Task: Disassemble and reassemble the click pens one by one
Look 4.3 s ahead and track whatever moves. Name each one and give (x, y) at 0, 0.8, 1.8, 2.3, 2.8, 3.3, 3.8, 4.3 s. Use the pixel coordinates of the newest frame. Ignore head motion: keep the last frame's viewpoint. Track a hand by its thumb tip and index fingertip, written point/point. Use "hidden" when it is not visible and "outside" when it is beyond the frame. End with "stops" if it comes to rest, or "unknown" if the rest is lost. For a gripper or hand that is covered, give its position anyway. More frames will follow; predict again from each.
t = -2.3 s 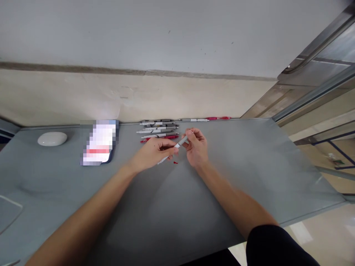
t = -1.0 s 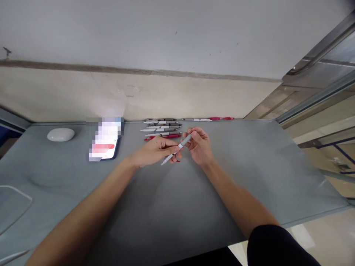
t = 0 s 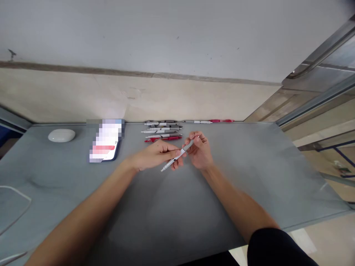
white and grey click pen: (180, 154) (181, 149) (182, 131) (201, 133) (204, 139) stops
left hand: (184, 153)/(183, 166) (185, 149)/(182, 160) (180, 132)/(180, 132) (170, 148)/(173, 141) (168, 160)/(169, 146) stops
right hand: (195, 137)/(195, 138) (193, 133)/(193, 132) (194, 130)/(193, 127) (214, 125)/(214, 124) (225, 134)/(222, 138) (223, 134)/(221, 139) stops

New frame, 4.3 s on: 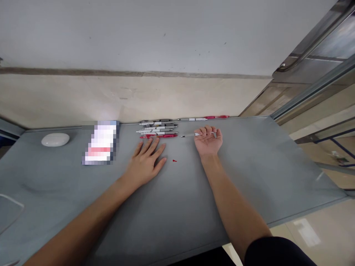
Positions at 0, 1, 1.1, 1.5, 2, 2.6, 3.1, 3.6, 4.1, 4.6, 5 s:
white and grey click pen: (197, 134) (197, 135) (197, 136) (197, 136) (197, 136) (197, 135) (197, 136) (197, 136) (195, 136) (185, 141) (180, 139)
right hand: (217, 129)/(215, 133) (219, 129)/(215, 133) (219, 129)/(215, 133) (219, 129)/(215, 134) (216, 129)/(215, 134) (217, 129)/(215, 133) (216, 129)/(215, 134) (220, 129)/(214, 134) (219, 129)/(212, 135) (210, 126)/(202, 136) (185, 141)/(180, 134)

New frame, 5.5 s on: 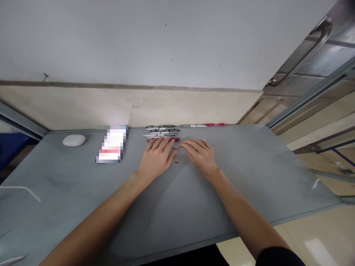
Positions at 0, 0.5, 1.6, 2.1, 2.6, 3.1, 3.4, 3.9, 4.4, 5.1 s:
white and grey click pen: (191, 143) (189, 130) (189, 127) (195, 126) stops
red click pen: (166, 140) (166, 140) (166, 140) (166, 140) (166, 140) (168, 140) (168, 141) (167, 140) (174, 144) (176, 139)
left hand: (175, 151)/(175, 142) (172, 152)/(172, 143) (171, 152)/(172, 143) (169, 154)/(171, 144) (165, 160)/(166, 150) (161, 144)/(165, 141) (162, 142)/(164, 142) (164, 142)/(167, 141) (174, 146)/(177, 147) (177, 142)/(177, 148)
right hand: (188, 147)/(180, 145) (196, 130)/(190, 129) (193, 127)/(189, 127) (181, 148)/(177, 143) (182, 155)/(178, 149) (182, 155)/(178, 149) (183, 154)/(179, 149) (182, 154)/(178, 150) (185, 134)/(184, 130) (183, 128)/(186, 129)

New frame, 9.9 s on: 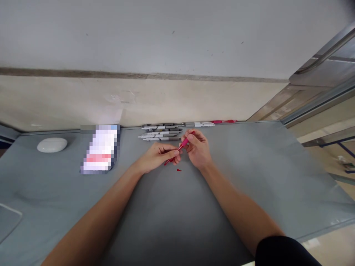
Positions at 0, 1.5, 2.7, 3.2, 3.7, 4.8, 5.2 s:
left hand: (182, 153)/(180, 160) (182, 154)/(181, 152) (181, 153)/(181, 156) (181, 152)/(180, 154) stops

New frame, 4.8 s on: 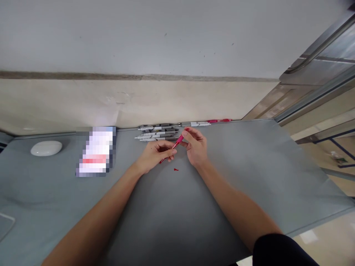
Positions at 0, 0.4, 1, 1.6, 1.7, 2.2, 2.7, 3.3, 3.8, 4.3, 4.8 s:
red click pen: (175, 146) (175, 145) (175, 147) (174, 146) (174, 145) (167, 153) (166, 149) (166, 149) (169, 149) (172, 154) (172, 157)
red pen upper barrel: hidden hidden hidden hidden hidden (195, 117) (179, 134) stops
red ink refill: hidden hidden hidden hidden hidden (178, 133) (169, 129) (169, 130) (175, 133) (182, 143) (185, 144)
left hand: (178, 151)/(177, 151) (176, 150)/(178, 151) (177, 153)/(177, 154) (173, 150)/(179, 146) (173, 150)/(179, 148) (171, 150)/(176, 148) (168, 145)/(171, 140) (168, 146)/(171, 140) (172, 147)/(175, 142) (179, 154)/(182, 150) (181, 153)/(181, 152)
right hand: (183, 132)/(186, 130) (184, 132)/(186, 129) (184, 132)/(185, 129) (186, 129)/(186, 126) (186, 128)/(186, 125) (198, 112)/(197, 108) (180, 135)/(176, 135) (181, 135)/(175, 135) (184, 138)/(184, 133) (188, 139)/(190, 135) (188, 142)/(192, 136)

